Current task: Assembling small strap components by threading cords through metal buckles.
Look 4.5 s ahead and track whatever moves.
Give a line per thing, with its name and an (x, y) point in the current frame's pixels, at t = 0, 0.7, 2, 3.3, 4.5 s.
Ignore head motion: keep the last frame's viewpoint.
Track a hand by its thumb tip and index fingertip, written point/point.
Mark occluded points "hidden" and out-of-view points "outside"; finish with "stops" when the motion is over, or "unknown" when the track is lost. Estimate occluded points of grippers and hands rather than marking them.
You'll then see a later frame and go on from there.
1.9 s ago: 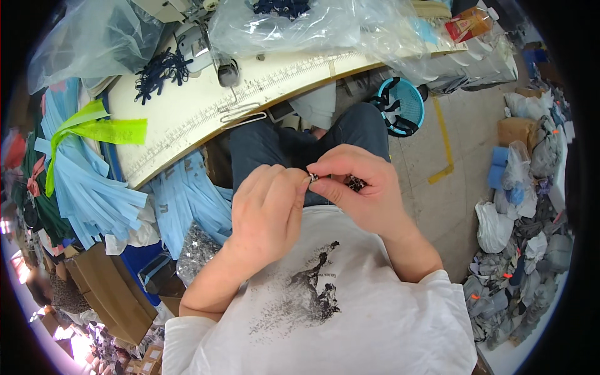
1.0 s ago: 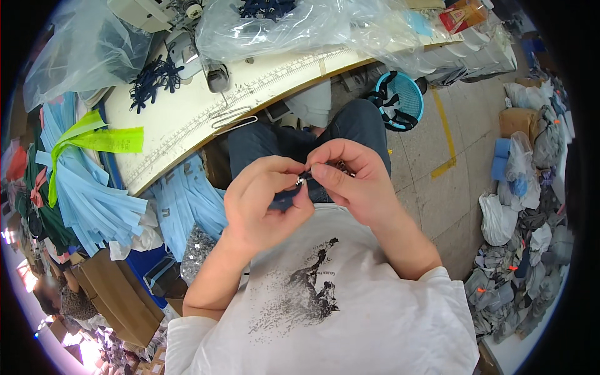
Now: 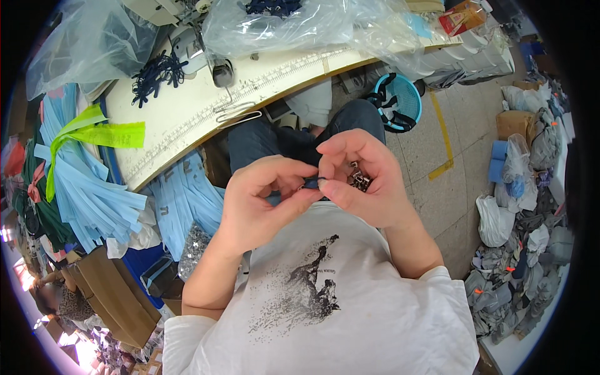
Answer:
handful of metal buckles: (358, 178) (355, 180) hidden (327, 248) (329, 247)
navy cord pull strap: (310, 183) (308, 176) (280, 93) hidden hidden
left hand: (311, 195)/(305, 178) (306, 186)/(299, 175) (261, 178)/(258, 153) (156, 86)/(149, 82) (235, 193)/(243, 193)
right hand: (329, 187)/(324, 152) (320, 183)/(317, 168) (300, 68)/(295, 75) (312, 238)/(302, 237) (316, 231)/(306, 243)

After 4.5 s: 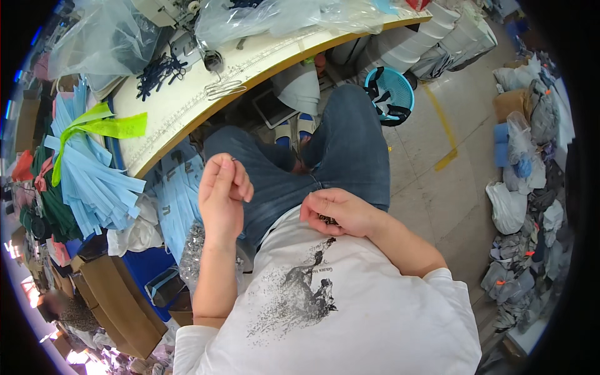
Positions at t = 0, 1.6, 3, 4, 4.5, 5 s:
handful of metal buckles: (327, 219) (336, 106) (334, 99) (340, 90) (345, 93) (347, 91)
navy cord pull strap: (232, 159) (310, 118) hidden (300, 104) (304, 101) (306, 101)
small metal buckle: hidden (317, 113) (306, 107) (290, 110) hidden hidden
left hand: (225, 159)/(232, 159) (299, 122)/(301, 121) (303, 121)/(300, 102) (299, 119)/(291, 101) (290, 110)/(293, 99) (294, 111)/(294, 103)
right hand: (310, 202)/(303, 218) (325, 112)/(312, 110) (315, 106)/(309, 103) (320, 96)/(321, 88) stops

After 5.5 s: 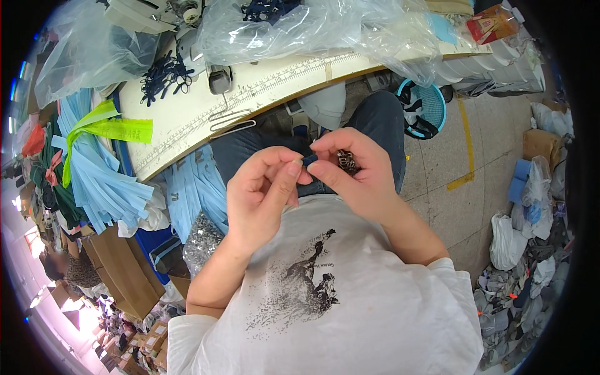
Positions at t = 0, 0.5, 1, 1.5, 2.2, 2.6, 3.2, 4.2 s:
handful of metal buckles: (347, 162) (347, 150) (352, 148) (340, 125) (324, 178) (322, 185) (336, 188) (339, 160)
navy cord pull strap: (308, 160) (316, 156) (316, 153) (307, 115) hidden hidden hidden hidden
left hand: (292, 169)/(297, 156) (298, 171)/(301, 153) (297, 169)/(303, 153) (274, 155)/(275, 146) (193, 98)/(182, 94) (176, 100)/(174, 99) (157, 100)/(155, 91) (233, 160)/(243, 147)
right hand: (316, 169)/(319, 154) (331, 154)/(327, 149) (329, 146)/(327, 143) (309, 118)/(306, 114) (313, 156)/(308, 160) (311, 159)/(304, 168) (319, 152)/(322, 176) (322, 163)/(307, 157)

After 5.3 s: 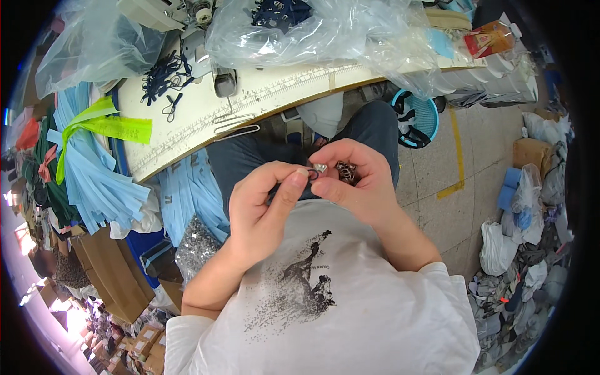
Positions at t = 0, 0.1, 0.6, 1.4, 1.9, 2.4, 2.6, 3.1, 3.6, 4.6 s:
handful of metal buckles: (346, 172) (347, 174) (347, 168) (354, 168) (350, 167) (350, 159) (351, 158) (357, 171) stops
navy cord pull strap: (310, 174) (308, 176) (313, 169) (310, 173) (309, 175) (297, 187) (309, 176) (316, 175) (311, 169) (317, 171)
small metal buckle: (321, 168) (320, 168) (319, 168) (317, 167) (315, 172) (304, 179) (307, 188) hidden hidden hidden
left hand: (296, 178)/(302, 173) (298, 180)/(302, 173) (301, 178)/(307, 163) (299, 181)/(306, 170) (301, 184)/(302, 166) (303, 184)/(300, 172) (306, 195)/(306, 176) (307, 186)/(309, 170) stops
right hand: (320, 178)/(315, 161) (318, 180)/(315, 165) (325, 169)/(315, 168) (325, 173)/(318, 159) (321, 175)/(318, 166) (329, 158)/(325, 152) (330, 161)/(327, 151) (332, 181)/(328, 171) (324, 174)/(325, 165) (330, 165)/(323, 166)

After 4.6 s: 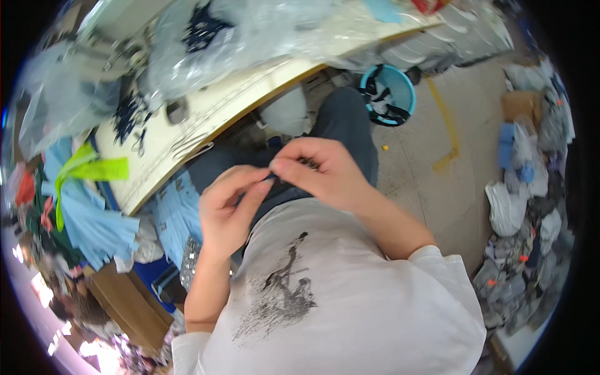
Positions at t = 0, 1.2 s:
handful of metal buckles: (309, 164) (377, 152)
navy cord pull strap: (271, 175) (343, 156)
left hand: (265, 189)/(264, 174) (332, 173)/(334, 145)
right hand: (279, 167)/(276, 169) (359, 145)/(352, 149)

